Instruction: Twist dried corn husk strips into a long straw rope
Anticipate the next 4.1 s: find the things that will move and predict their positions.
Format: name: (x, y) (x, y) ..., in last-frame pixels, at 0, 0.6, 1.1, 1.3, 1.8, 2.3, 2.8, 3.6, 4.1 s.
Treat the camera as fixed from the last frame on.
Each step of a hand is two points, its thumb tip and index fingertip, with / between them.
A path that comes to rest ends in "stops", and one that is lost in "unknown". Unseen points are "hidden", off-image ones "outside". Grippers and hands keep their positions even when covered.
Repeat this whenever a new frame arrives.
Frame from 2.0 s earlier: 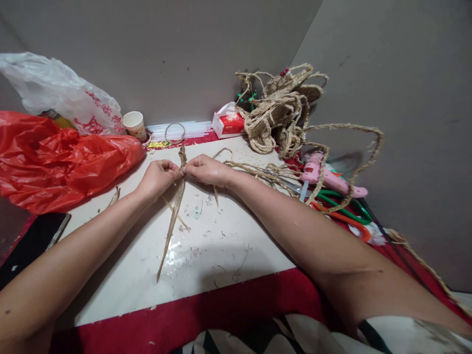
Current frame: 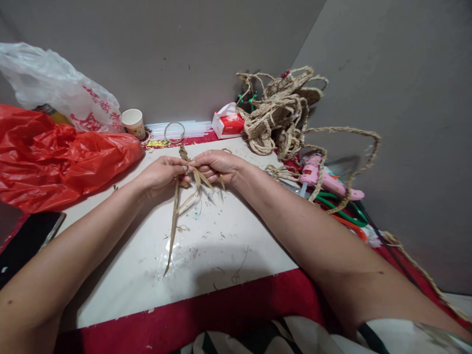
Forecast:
left hand: (189, 171)/(194, 171) (194, 168)/(188, 174) (197, 171)/(192, 175) (195, 171)/(190, 175) (195, 170)/(183, 174) (194, 169)/(188, 172) (195, 175)/(192, 180) (195, 180)/(197, 181) (190, 169)/(189, 177)
right hand: (190, 167)/(196, 168) (195, 172)/(198, 177) (202, 170)/(204, 177) (197, 171)/(200, 181) (191, 181)/(192, 183) (192, 146)/(202, 158) (186, 167)/(197, 179) (187, 175)/(198, 172) (189, 173)/(189, 176)

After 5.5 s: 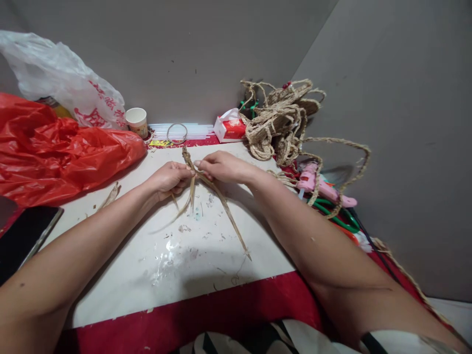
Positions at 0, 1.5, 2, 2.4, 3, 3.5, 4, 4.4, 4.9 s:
wide dried corn husk strip: (110, 199) hidden (19, 258) (111, 245) (169, 219) (190, 219) (184, 219) (194, 220) (188, 198)
left hand: (199, 174)/(191, 177) (116, 183)/(105, 188) (100, 208)/(104, 205) (134, 192)/(130, 189) (195, 177)/(176, 175) (199, 182)/(186, 176) (193, 176)/(185, 177) (194, 173)/(187, 177) (129, 96)/(125, 103)
right hand: (194, 163)/(206, 174) (192, 172)/(204, 174) (191, 173)/(203, 175) (191, 174)/(203, 175) (190, 169)/(204, 172) (187, 173)/(204, 174) (188, 172)/(202, 176) (190, 173)/(203, 174) (193, 175)/(198, 178)

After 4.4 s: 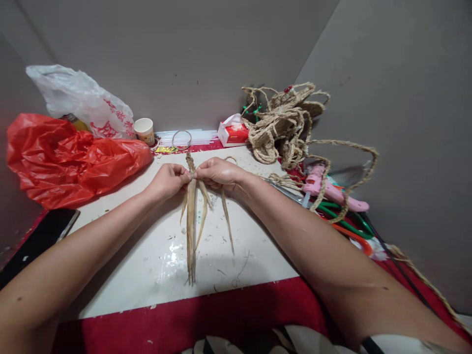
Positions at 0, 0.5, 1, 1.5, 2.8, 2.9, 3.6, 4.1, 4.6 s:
wide dried corn husk strip: (192, 222) (187, 201) (190, 223) (184, 220) (172, 225) (169, 221) (159, 215) (174, 216) (168, 216)
thin dried corn husk strip: hidden (153, 187) (106, 201) (70, 211) stops
left hand: (195, 178)/(189, 182) (133, 117)/(131, 122) (114, 182)/(107, 181) (192, 182)/(187, 181) (187, 184)/(188, 188) (189, 180)/(188, 181) (195, 180)/(196, 182) (196, 180)/(193, 179) (197, 181)/(190, 182)
right hand: (192, 179)/(204, 179) (195, 180)/(200, 183) (193, 179)/(202, 181) (190, 175)/(196, 179) (191, 175)/(195, 181) (191, 175)/(195, 181) (192, 176)/(197, 180) (191, 177)/(195, 184) (195, 183)/(204, 186)

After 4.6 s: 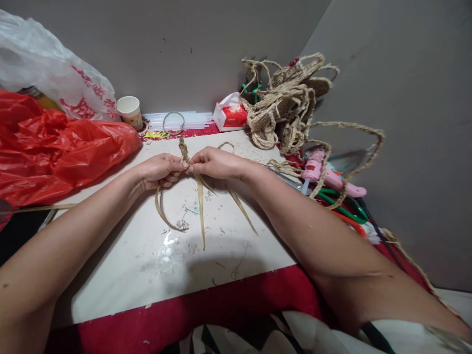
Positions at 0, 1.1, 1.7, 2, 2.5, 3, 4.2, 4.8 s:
left hand: (192, 170)/(183, 171) (190, 169)/(186, 169) (182, 173)/(181, 173) (183, 169)/(184, 173) (181, 176)/(184, 178) (186, 178)/(191, 179) (192, 168)/(188, 175) (190, 171)/(190, 178)
right hand: (189, 172)/(199, 175) (188, 168)/(199, 174) (183, 171)/(189, 178) (180, 170)/(185, 173) (179, 169)/(190, 171) (179, 168)/(192, 168) (193, 173)/(200, 178) (198, 170)/(201, 178)

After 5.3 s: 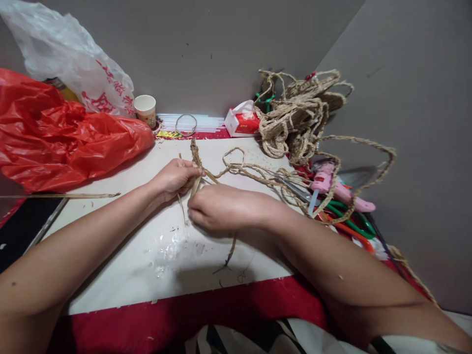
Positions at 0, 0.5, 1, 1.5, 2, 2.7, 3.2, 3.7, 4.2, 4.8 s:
braided corn husk rope: (201, 167) (195, 158) (193, 164) (193, 164) (194, 163) (195, 167) (195, 165) (192, 161) (197, 163) (200, 164)
left hand: (205, 173)/(199, 176) (202, 168)/(197, 172) (192, 172)/(190, 182) (201, 180)/(198, 190) (196, 168)/(197, 176) (195, 175)/(194, 181) (201, 174)/(196, 178) (199, 171)/(195, 178) (196, 176)/(192, 183) (194, 163)/(195, 168)
right hand: (196, 210)/(203, 216) (193, 164)/(203, 177) (194, 172)/(199, 178) (194, 171)/(207, 170) (194, 173)/(199, 178) (205, 176)/(207, 185) (192, 228)/(200, 228) (189, 163)/(198, 180) (194, 169)/(198, 177) (198, 170)/(201, 174)

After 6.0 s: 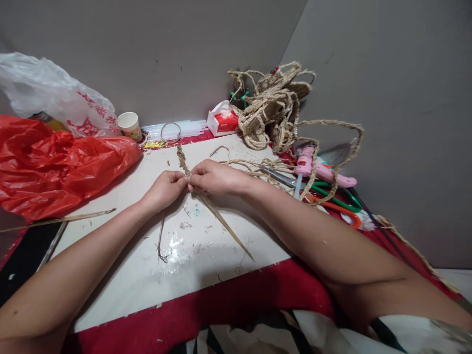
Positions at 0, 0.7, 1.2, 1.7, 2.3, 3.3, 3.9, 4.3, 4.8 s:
left hand: (189, 182)/(189, 191) (191, 179)/(186, 185) (191, 186)/(187, 192) (194, 192)/(201, 192) (181, 175)/(183, 178) (192, 182)/(180, 190) (192, 184)/(189, 190) (192, 187)/(183, 192) (162, 188)/(164, 195)
right hand: (190, 183)/(191, 193) (187, 166)/(194, 181) (187, 181)/(195, 186) (183, 180)/(195, 185) (187, 184)/(188, 187) (192, 198)/(194, 204) (182, 179)/(194, 192) (182, 182)/(198, 188) (186, 181)/(196, 184)

